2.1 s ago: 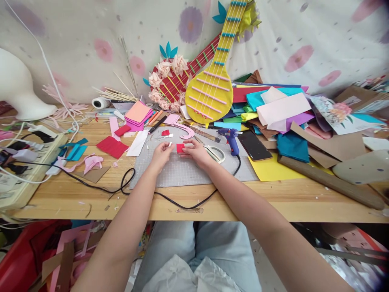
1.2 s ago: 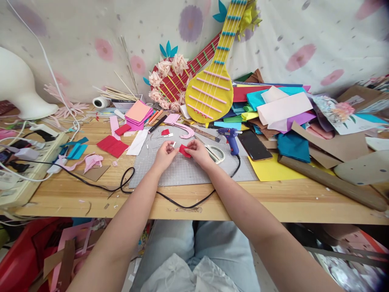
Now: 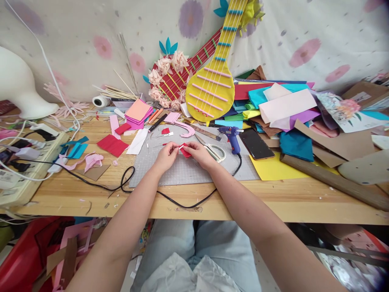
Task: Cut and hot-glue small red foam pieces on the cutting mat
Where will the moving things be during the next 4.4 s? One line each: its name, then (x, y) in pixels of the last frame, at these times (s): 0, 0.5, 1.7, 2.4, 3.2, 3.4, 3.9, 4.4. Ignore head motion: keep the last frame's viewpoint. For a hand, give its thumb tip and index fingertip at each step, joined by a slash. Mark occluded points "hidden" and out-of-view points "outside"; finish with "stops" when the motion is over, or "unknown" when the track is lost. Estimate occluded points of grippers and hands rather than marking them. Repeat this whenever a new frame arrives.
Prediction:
small white strip: (181, 147) (173, 141) (178, 143) stops
blue hot glue gun: (232, 135) (232, 135) (209, 139) (197, 146) stops
left hand: (180, 149)/(180, 149) (173, 146)/(172, 140) (178, 148)/(176, 148) stops
right hand: (182, 147)/(183, 149) (183, 148)/(184, 142) (204, 143)/(206, 147) (191, 152)/(194, 149) (191, 152)/(194, 150) (192, 151)/(195, 149) (194, 149)/(196, 144) (193, 151)/(195, 149)

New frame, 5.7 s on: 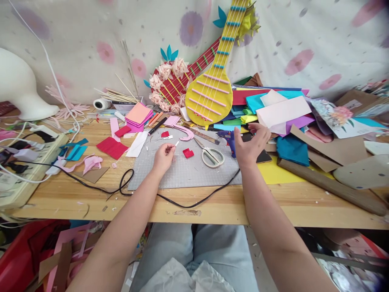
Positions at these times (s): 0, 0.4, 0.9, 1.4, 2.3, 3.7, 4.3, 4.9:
small white strip: (177, 144) (178, 145) (179, 145) (182, 147) (185, 150) (184, 148) (185, 149) (182, 153)
left hand: (175, 148)/(175, 148) (176, 149)/(176, 149) (176, 150)/(176, 151) (180, 151)/(180, 152) (181, 153)/(181, 154) (181, 153)/(183, 150) (181, 153)/(183, 150) (172, 141)/(169, 148)
right hand: (235, 129)/(244, 126) (191, 148)/(188, 147) (192, 148)/(194, 146) (189, 148)/(193, 145) (188, 149)/(191, 146) (188, 148)/(190, 145) (186, 149)/(189, 144) (184, 152)/(186, 146)

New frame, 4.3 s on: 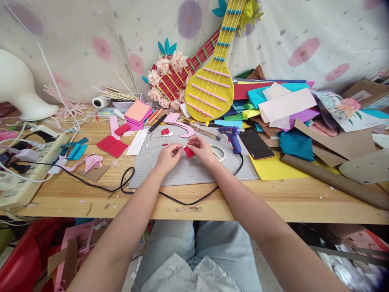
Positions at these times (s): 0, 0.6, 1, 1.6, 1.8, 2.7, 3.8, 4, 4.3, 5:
small red foam piece: (189, 151) (188, 154) (188, 155) (187, 156) (187, 155) (188, 155) (186, 148) (182, 138) (183, 138) (183, 141)
left hand: (181, 150)/(183, 147) (172, 138)/(169, 145) (182, 150)/(176, 149) (184, 151)/(175, 149) (186, 151)/(174, 147) (185, 150)/(175, 146) (184, 147)/(170, 143) (179, 140)/(166, 141) stops
right hand: (186, 145)/(189, 141) (184, 148)/(186, 143) (184, 150)/(185, 145) (184, 151)/(185, 145) (184, 147)/(186, 144) (181, 149)/(185, 149) (184, 147)/(186, 142) (181, 146)/(186, 139) (179, 148)/(185, 141) (183, 143)/(189, 139)

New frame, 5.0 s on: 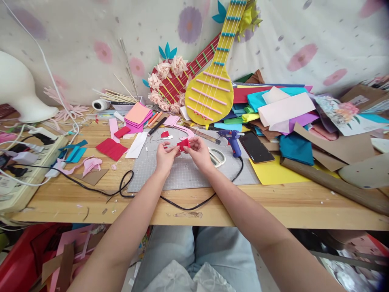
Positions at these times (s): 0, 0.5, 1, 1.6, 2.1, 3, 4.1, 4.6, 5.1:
small red foam piece: (183, 144) (183, 146) (183, 146) (181, 148) (185, 146) (189, 150) (188, 151) (186, 152) (182, 153)
left hand: (180, 146)/(169, 144) (181, 147)/(166, 145) (182, 148)/(167, 147) (182, 149)/(168, 148) (183, 148)/(171, 147) (185, 152)/(173, 148) (183, 151)/(171, 148) stops
right hand: (183, 147)/(189, 142) (183, 148)/(189, 142) (182, 149)/(189, 143) (180, 155)/(187, 144) (182, 152)/(190, 144) (183, 150)/(188, 142) (187, 150)/(185, 133) (187, 150)/(183, 141) (185, 151)/(190, 135)

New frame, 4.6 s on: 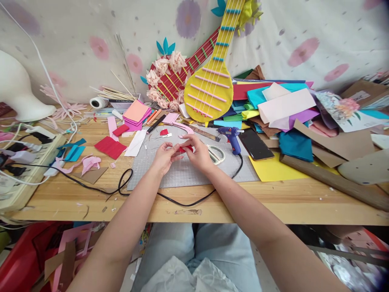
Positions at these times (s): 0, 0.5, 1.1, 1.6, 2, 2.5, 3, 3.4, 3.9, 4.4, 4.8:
left hand: (181, 145)/(172, 145) (182, 147)/(171, 144) (183, 146)/(171, 142) (182, 145)/(170, 142) (181, 145)/(168, 142) (178, 145)/(165, 142) (181, 146)/(170, 143) (182, 146)/(174, 143) (183, 146)/(177, 138) (183, 145)/(178, 138) (180, 144)/(168, 141)
right hand: (186, 148)/(182, 138) (184, 148)/(189, 132) (183, 145)/(188, 142) (182, 145)/(188, 139) (181, 146)/(189, 141) (183, 149)/(188, 146) (181, 147)/(183, 148) stops

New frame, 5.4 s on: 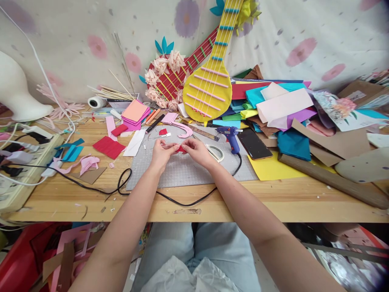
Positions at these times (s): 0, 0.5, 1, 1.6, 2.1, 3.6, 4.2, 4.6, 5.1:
left hand: (180, 145)/(164, 142) (172, 141)/(158, 142) (172, 141)/(158, 143) (177, 145)/(163, 145) stops
right hand: (181, 146)/(182, 148) (222, 148)/(222, 147) (253, 147)/(252, 140) (180, 152)/(181, 142) (178, 148)/(182, 144) (179, 148)/(183, 144) (180, 146)/(185, 140) (178, 149)/(184, 142) (178, 151)/(184, 143)

